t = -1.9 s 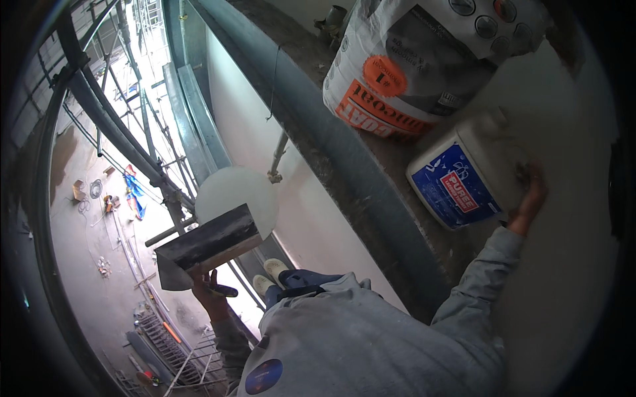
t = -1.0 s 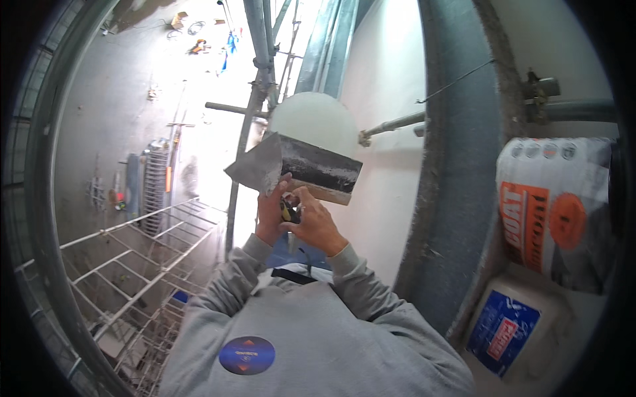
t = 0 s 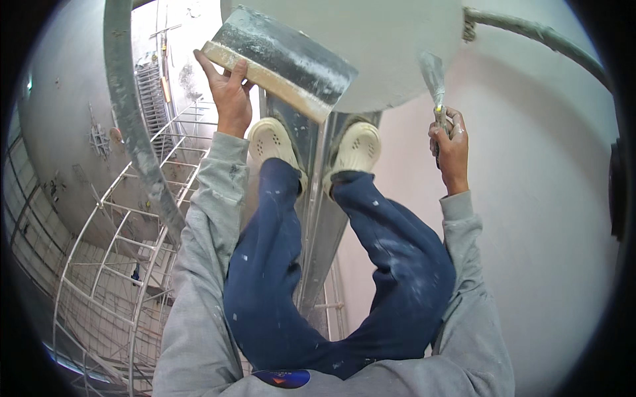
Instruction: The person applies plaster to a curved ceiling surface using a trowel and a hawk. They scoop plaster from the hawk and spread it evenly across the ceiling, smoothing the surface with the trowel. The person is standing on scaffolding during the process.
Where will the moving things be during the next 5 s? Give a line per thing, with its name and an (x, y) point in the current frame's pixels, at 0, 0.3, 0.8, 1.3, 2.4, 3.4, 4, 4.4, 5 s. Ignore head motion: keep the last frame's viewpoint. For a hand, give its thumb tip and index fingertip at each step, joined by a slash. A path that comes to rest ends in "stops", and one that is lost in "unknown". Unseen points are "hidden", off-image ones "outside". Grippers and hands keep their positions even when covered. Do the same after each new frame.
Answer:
wide steel skimming blade with wooden grip: (279, 62) (249, 79) (236, 41) (229, 59) (225, 73) (224, 70) stops
putty knife with black and yellow handle: (436, 95) (376, 52) (345, 73) (327, 89) (282, 124) (275, 121) (278, 120) (267, 116) (277, 117)
left hand: (241, 68)/(204, 58) (236, 82)/(243, 76) (234, 52)/(236, 51) (226, 63)/(224, 64) (219, 75)/(219, 75) (218, 72)/(218, 74) stops
right hand: (434, 128)/(439, 108) (390, 81)/(394, 51) (343, 96)/(333, 59) (334, 100)/(317, 72) (299, 123)/(280, 96) (298, 117)/(279, 89) (302, 120)/(283, 88) (289, 118)/(270, 87) (298, 118)/(280, 87)

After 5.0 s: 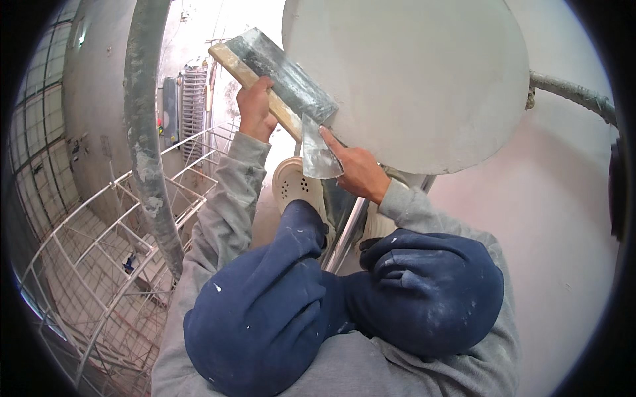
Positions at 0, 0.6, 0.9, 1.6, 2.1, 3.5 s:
wide steel skimming blade with wooden grip: (274, 79) (276, 77) (275, 82) (277, 76) (273, 80) (292, 115)
putty knife with black and yellow handle: (324, 155) (314, 145) (329, 125) (316, 139) (321, 118) (331, 181)
left hand: (272, 82)/(270, 82) (272, 82)/(271, 81) (273, 83)/(271, 82) (273, 81)/(272, 81) (274, 83)/(273, 81) (274, 86)/(283, 88)
right hand: (347, 162)/(336, 121) (336, 152)/(322, 114) (335, 150)/(321, 111) (337, 154)/(318, 112) (329, 143)/(317, 102) (346, 181)/(317, 142)

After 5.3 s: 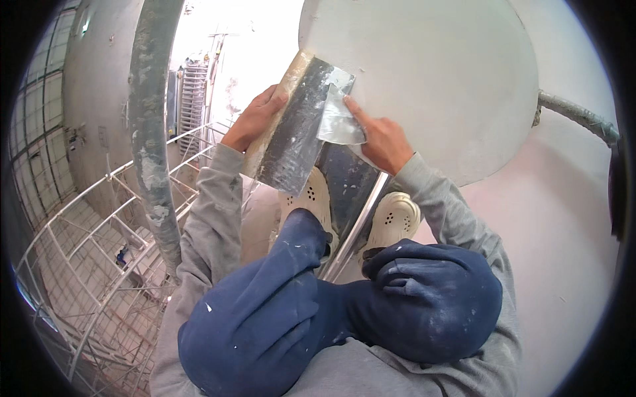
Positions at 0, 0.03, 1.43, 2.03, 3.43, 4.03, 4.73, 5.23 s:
putty knife with black and yellow handle: (344, 123) (337, 139) (338, 109) (333, 116) (355, 99) (357, 104) (406, 100) (361, 141)
right hand: (354, 161)/(327, 122) (353, 161)/(328, 122) (364, 121)/(344, 83) (357, 128)/(343, 92) (369, 115)/(356, 78) (383, 120)/(361, 81) (391, 116)/(385, 89) (371, 150)/(356, 112)

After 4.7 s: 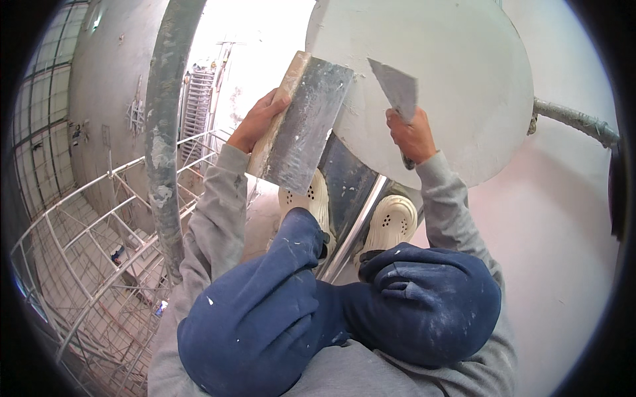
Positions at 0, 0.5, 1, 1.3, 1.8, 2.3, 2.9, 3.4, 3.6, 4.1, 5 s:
wide steel skimming blade with wooden grip: (302, 121) (298, 118) (283, 103) (293, 95) (293, 92) (317, 110) (317, 117) (320, 126) (321, 127) (303, 117) (403, 148)
putty knife with black and yellow handle: (403, 104) (360, 143) (402, 126) (409, 118) (431, 111) (431, 71) (443, 86) (427, 76) (429, 71) (453, 77) (396, 77)
left hand: (287, 97)/(291, 92) (282, 92)/(287, 91) (263, 89)/(270, 83) (276, 88)/(273, 72) (275, 91)/(271, 69) (304, 109)/(293, 81) (302, 112)/(297, 85) (311, 121)/(304, 92) (313, 121)/(307, 93) (288, 111)/(283, 88) (382, 164)/(434, 145)
right hand: (389, 119)/(384, 94) (369, 152)/(356, 114) (419, 145)/(431, 96) (411, 151)/(419, 118) (426, 141)/(433, 115) (420, 92)/(436, 82) (427, 110)/(442, 100) (416, 110)/(434, 95) (419, 100)/(436, 89) (440, 99)/(452, 94) (393, 138)/(393, 116)

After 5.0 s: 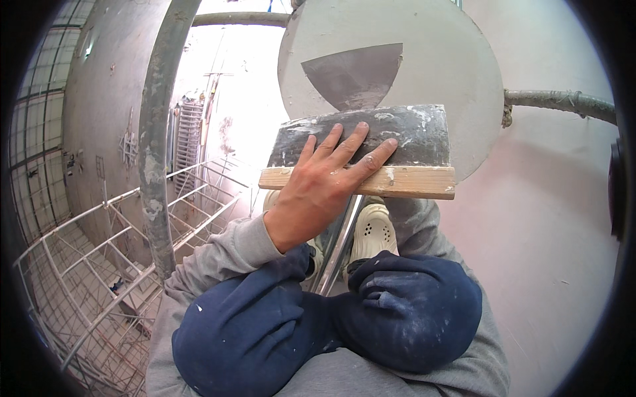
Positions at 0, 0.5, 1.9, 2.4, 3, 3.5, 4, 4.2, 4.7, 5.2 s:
wide steel skimming blade with wooden grip: (362, 151) (367, 147) (242, 159) (209, 145) (246, 168) (259, 165) (254, 152) (249, 148) (215, 133) (241, 174)
putty knife with black and yellow handle: (358, 90) (364, 90) (229, 123) (270, 138) (248, 121) (257, 122) (242, 118) (235, 116) (282, 126) (324, 126)
left hand: (345, 169)/(389, 143) (359, 166)/(398, 131) (248, 177)/(239, 134) (215, 184)/(199, 144) (251, 187)/(245, 144) (266, 184)/(260, 136) (251, 167)/(239, 124) (255, 167)/(242, 122) (218, 154)/(208, 121) (246, 187)/(250, 175)
right hand: (361, 147)/(359, 128) (371, 139)/(369, 118) (267, 177)/(264, 170) (289, 158)/(286, 150) (278, 162)/(278, 164) (285, 172)/(283, 170) (263, 171)/(264, 172) (261, 171)/(262, 173) (293, 161)/(288, 156) (341, 121)/(358, 138)

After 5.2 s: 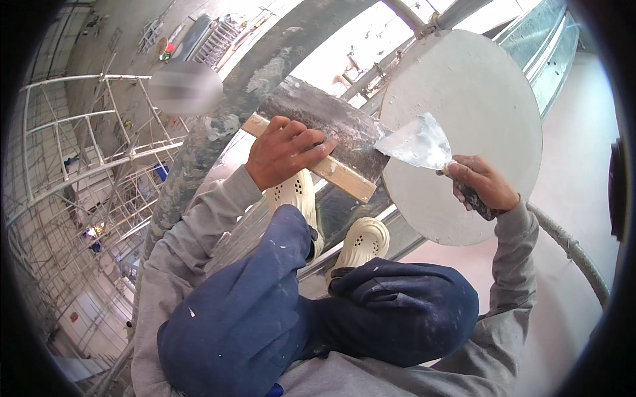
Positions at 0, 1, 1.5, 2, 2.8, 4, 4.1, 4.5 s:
wide steel skimming blade with wooden grip: (318, 138) (316, 156) (332, 172) (332, 167) (335, 98) (364, 147) (371, 149) (384, 133)
putty knife with black and yellow handle: (432, 154) (406, 130) (393, 82) (338, 65) (361, 142) (381, 89) (376, 88) (383, 82)
left hand: (313, 153)/(329, 145) (304, 169)/(314, 168) (323, 197)/(334, 199) (328, 200)/(338, 199) (320, 118)/(351, 82) (355, 163)/(393, 130) (359, 161)/(403, 127) (365, 140)/(405, 105)
right hand: (453, 164)/(449, 181) (430, 139)/(424, 167) (413, 95)/(390, 121) (354, 87)/(364, 97) (352, 153)/(353, 135) (386, 141)/(382, 133) (385, 143)/(379, 137) (386, 134)/(376, 139)

